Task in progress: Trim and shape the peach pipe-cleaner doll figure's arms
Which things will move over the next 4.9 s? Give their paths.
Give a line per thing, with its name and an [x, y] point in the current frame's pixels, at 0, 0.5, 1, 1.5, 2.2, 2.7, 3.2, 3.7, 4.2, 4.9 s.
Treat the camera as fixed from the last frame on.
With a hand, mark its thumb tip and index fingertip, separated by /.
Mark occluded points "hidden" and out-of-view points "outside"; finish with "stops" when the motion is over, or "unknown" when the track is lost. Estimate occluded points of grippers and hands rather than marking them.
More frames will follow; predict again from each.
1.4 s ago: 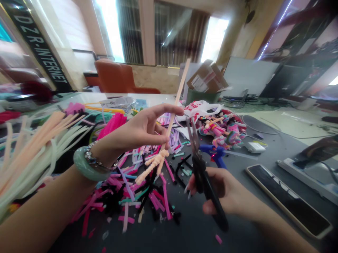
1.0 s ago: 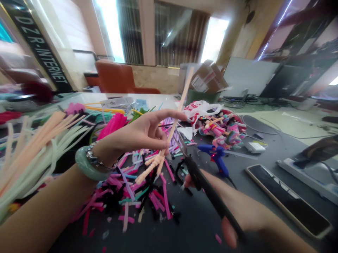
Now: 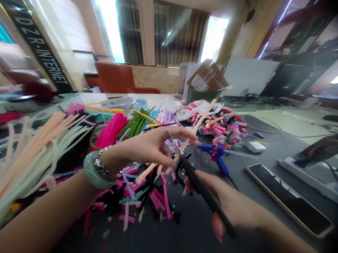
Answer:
black-handled scissors: [195, 180] [196, 180] [195, 178] [197, 172] [199, 172] [199, 174] [200, 170] [199, 170] [202, 170] [229, 148]
long peach pipe cleaner: [192, 136] [192, 135] [194, 131] [198, 130] [199, 130] [193, 142] hidden hidden hidden hidden
short peach pipe cleaner piece: hidden hidden hidden hidden hidden hidden [180, 144] [182, 143] [184, 145] [190, 161]
left hand: [178, 167]/[197, 141] [178, 166]/[186, 143] [180, 162]/[182, 144] [180, 150]/[173, 122] [180, 149]/[182, 119] [184, 156]/[197, 137] [180, 153]/[189, 144] [184, 149]/[179, 150] [186, 151]/[180, 152] [187, 160]/[185, 162]
right hand: [215, 244]/[184, 179] [219, 235]/[185, 182] [214, 232]/[187, 185] [217, 219]/[189, 185] [214, 209]/[189, 184] [216, 211]/[188, 185] [211, 201]/[195, 188] [213, 221]/[190, 182] [232, 228]/[189, 173] [222, 178]/[213, 170]

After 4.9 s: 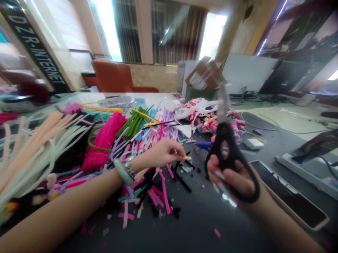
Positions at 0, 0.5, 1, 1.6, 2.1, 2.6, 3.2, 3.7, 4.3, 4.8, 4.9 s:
black-handled scissors: [226, 144] [216, 149] [187, 189] [192, 192] [197, 196] stops
short peach pipe cleaner piece: [188, 159] [175, 134] [165, 119] [189, 147] [201, 166] [201, 167] [201, 168] hidden hidden hidden hidden
left hand: [185, 157]/[183, 160] [176, 135]/[173, 141] [169, 122]/[168, 123] [189, 154]/[191, 149] [197, 169]/[202, 170] [191, 172]/[205, 164] [190, 169]/[188, 171] [188, 174]/[187, 179] [191, 170]/[191, 172] stops
right hand: [219, 173]/[210, 167] [203, 172]/[205, 168] [206, 209]/[202, 200] [217, 196]/[204, 203] [206, 175]/[203, 172] [204, 172]/[201, 176] [204, 167]/[204, 170] [199, 174]/[197, 179] [198, 168]/[198, 174] stops

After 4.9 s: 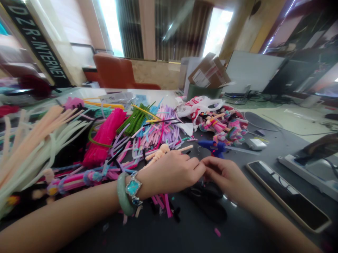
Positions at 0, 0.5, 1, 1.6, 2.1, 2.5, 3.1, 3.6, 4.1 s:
short peach pipe cleaner piece: hidden hidden hidden [200, 164] [201, 163] [201, 166] [202, 166] [204, 171] [203, 169]
left hand: [194, 168]/[193, 171] [192, 166]/[193, 170] [194, 169]/[190, 168] [195, 166]/[194, 168] [197, 164]/[197, 167] [199, 167]/[197, 169] [203, 167]/[199, 168] [205, 170]/[204, 169] [207, 172]/[202, 169]
right hand: [202, 168]/[201, 173] [200, 168]/[202, 175] [202, 167]/[200, 172] [203, 165]/[202, 167] [205, 162]/[205, 169] [203, 164]/[202, 170] [201, 164]/[203, 173] [202, 169]/[205, 181] [203, 169]/[206, 180]

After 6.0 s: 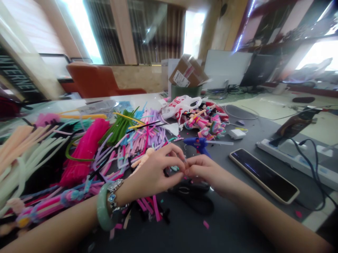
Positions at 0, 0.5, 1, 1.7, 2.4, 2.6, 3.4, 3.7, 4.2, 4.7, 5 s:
left hand: [183, 173]/[185, 175] [182, 171]/[183, 173] [184, 168]/[184, 169] [182, 169]/[182, 168] [180, 167]/[181, 167] [179, 165]/[180, 168] [180, 163]/[183, 164] [179, 166]/[181, 166] [178, 164]/[179, 167] [180, 176]/[184, 176] [180, 173]/[184, 170]
right hand: [187, 174]/[189, 179] [185, 171]/[188, 176] [184, 168]/[188, 174] [183, 170]/[186, 176] [184, 168]/[187, 175] [182, 168]/[185, 175] [184, 165]/[185, 170] [182, 166]/[185, 172] [179, 166]/[184, 173] [184, 171]/[185, 177] [181, 169]/[182, 173]

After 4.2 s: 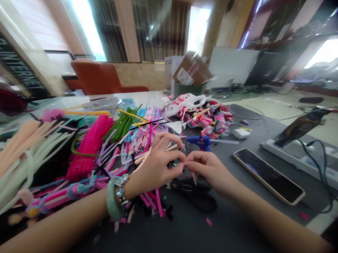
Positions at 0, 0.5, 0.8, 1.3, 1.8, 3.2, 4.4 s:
left hand: [182, 161]/[183, 164] [184, 173]/[188, 173] [184, 170]/[188, 167] [180, 160]/[185, 156] [183, 158]/[182, 159] [184, 159]/[184, 161] [185, 159]/[185, 160]
right hand: [183, 163]/[188, 171] [188, 169]/[189, 175] [185, 166]/[186, 171] [184, 160]/[181, 162] [183, 159]/[183, 163] [185, 159]/[187, 168] [187, 158]/[188, 165]

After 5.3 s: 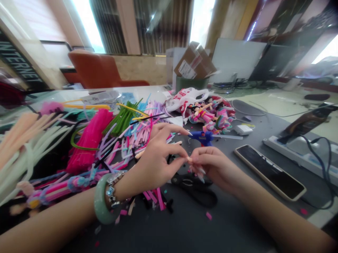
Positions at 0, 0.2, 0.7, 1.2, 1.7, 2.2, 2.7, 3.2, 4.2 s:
short peach pipe cleaner piece: [189, 160] [187, 160] [190, 154] [189, 152] [177, 139] [162, 125] [162, 125] [192, 155] [189, 161]
left hand: [185, 154]/[188, 161] [181, 156]/[187, 162] [184, 161]/[192, 158] [189, 154]/[186, 156] [177, 137]/[177, 143] [164, 127]/[163, 129] [164, 127]/[162, 128] [191, 153]/[188, 157] [186, 157]/[185, 162]
right hand: [192, 160]/[193, 165] [189, 160]/[191, 166] [187, 159]/[192, 165] [190, 155]/[192, 161] [192, 183]/[200, 181] [202, 198]/[200, 181] [203, 192]/[199, 180] [194, 164]/[196, 163] [192, 165]/[193, 172]

